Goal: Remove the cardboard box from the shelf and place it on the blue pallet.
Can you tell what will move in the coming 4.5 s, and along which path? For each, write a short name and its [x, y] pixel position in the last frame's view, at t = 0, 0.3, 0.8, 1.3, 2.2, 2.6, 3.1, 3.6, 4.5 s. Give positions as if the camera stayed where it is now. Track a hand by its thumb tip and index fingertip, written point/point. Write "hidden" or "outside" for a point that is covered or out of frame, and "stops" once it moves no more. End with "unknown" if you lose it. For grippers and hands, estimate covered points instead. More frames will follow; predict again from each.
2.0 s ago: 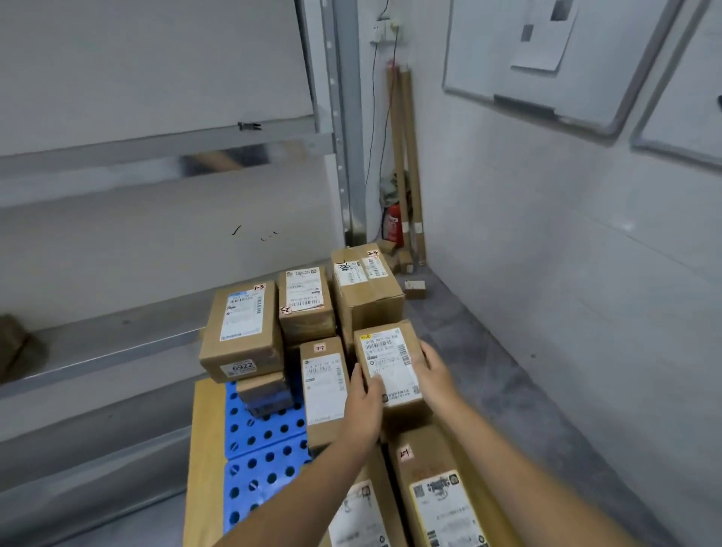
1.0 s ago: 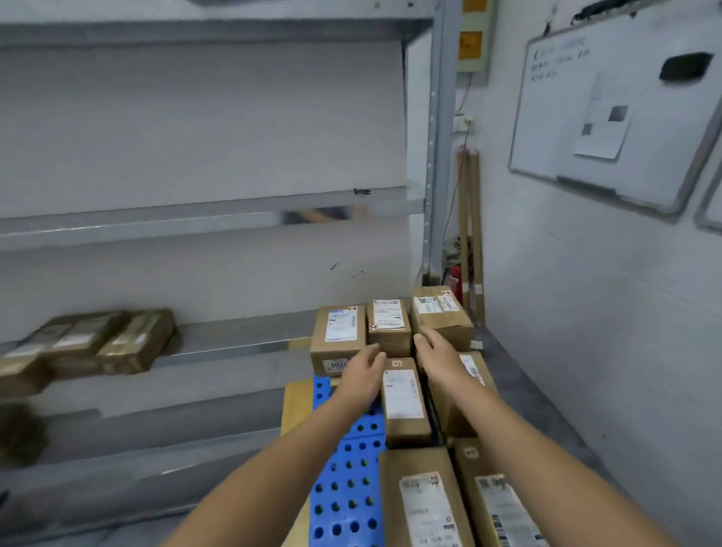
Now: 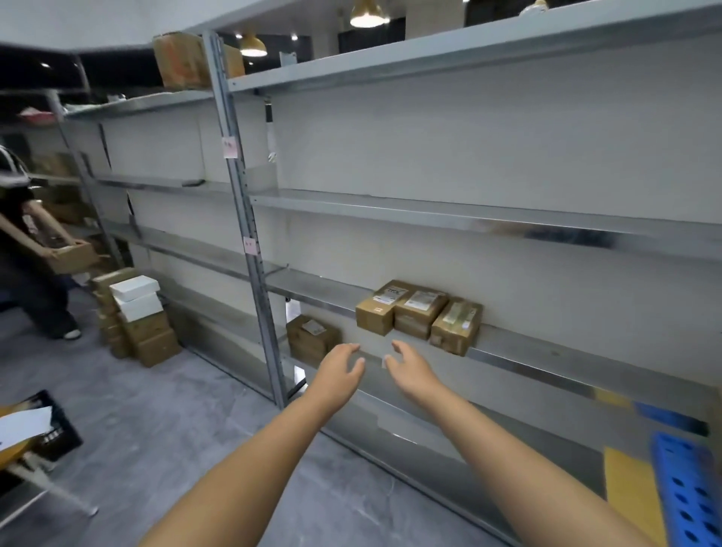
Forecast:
long cardboard box marked 7022: [384, 306] [384, 306] [384, 306] [384, 306] [378, 301] [372, 294] [477, 368] outside outside
left hand: [363, 359]/[358, 344] [370, 316]/[366, 309] [356, 301]/[353, 297] [362, 287]/[364, 285] [367, 287]/[374, 294] [359, 281]/[367, 286] [464, 342]/[479, 349] outside outside
right hand: [386, 354]/[393, 339] [391, 311]/[398, 306] [387, 304]/[392, 301] [383, 291]/[398, 289] [386, 290]/[390, 295] [383, 287]/[387, 286] [499, 367]/[509, 360] outside outside

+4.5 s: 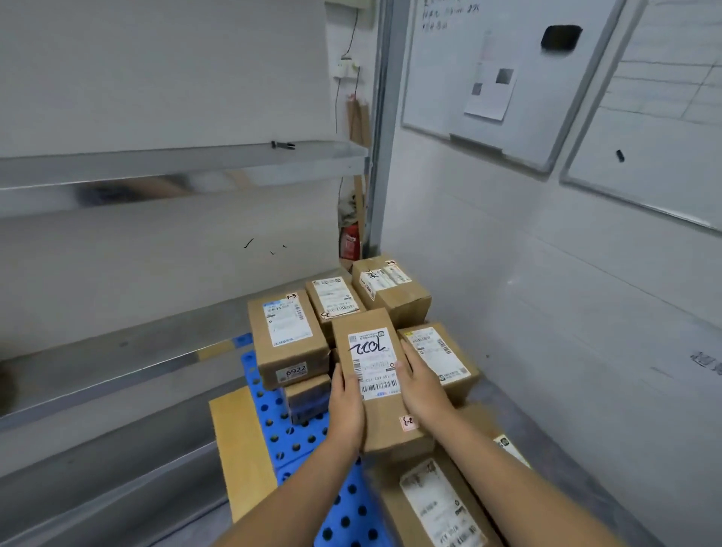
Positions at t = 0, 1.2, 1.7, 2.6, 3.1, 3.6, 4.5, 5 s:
left hand: [353, 364]/[350, 356] [323, 379]/[313, 363] outside outside outside outside outside outside
right hand: [397, 356]/[399, 336] [323, 357]/[323, 330] outside outside outside outside outside outside

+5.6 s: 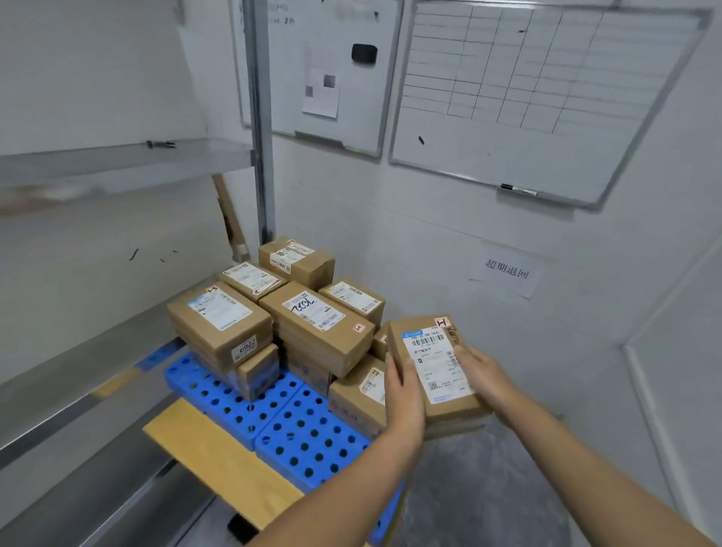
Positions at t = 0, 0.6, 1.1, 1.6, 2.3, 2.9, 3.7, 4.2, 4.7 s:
cardboard box with blue-cornered label: [437, 372] [423, 332] [412, 334] stops
left hand: [407, 358]/[391, 348] [410, 318]/[389, 316] [415, 319]/[392, 323] [416, 313]/[388, 308] outside outside outside outside outside
right hand: [456, 347]/[446, 348] [442, 307]/[431, 308] [433, 303]/[422, 307] [429, 277]/[418, 276] [155, 453]/[142, 421] outside outside outside outside

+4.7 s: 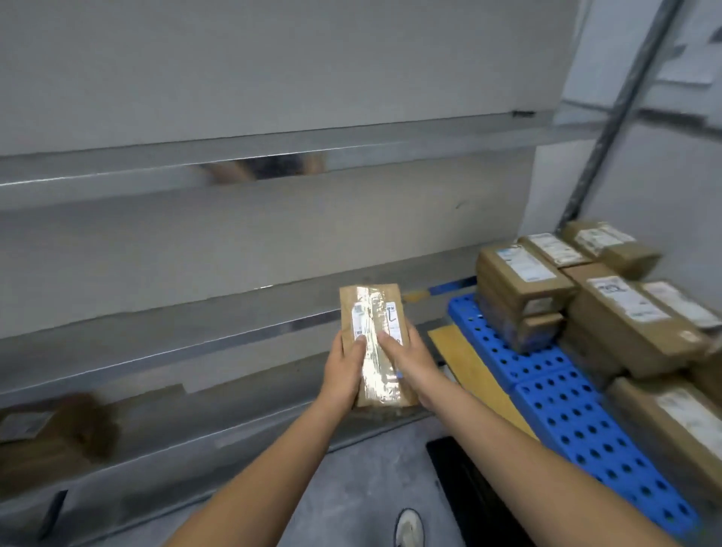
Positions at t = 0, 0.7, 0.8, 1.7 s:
cardboard box wrapped in shiny tape: [378, 347] [716, 477] outside outside
left hand: [362, 339]/[364, 328] [718, 462]/[688, 434] outside/[708, 434] outside/[695, 402]
right hand: [379, 332]/[388, 316] outside outside outside

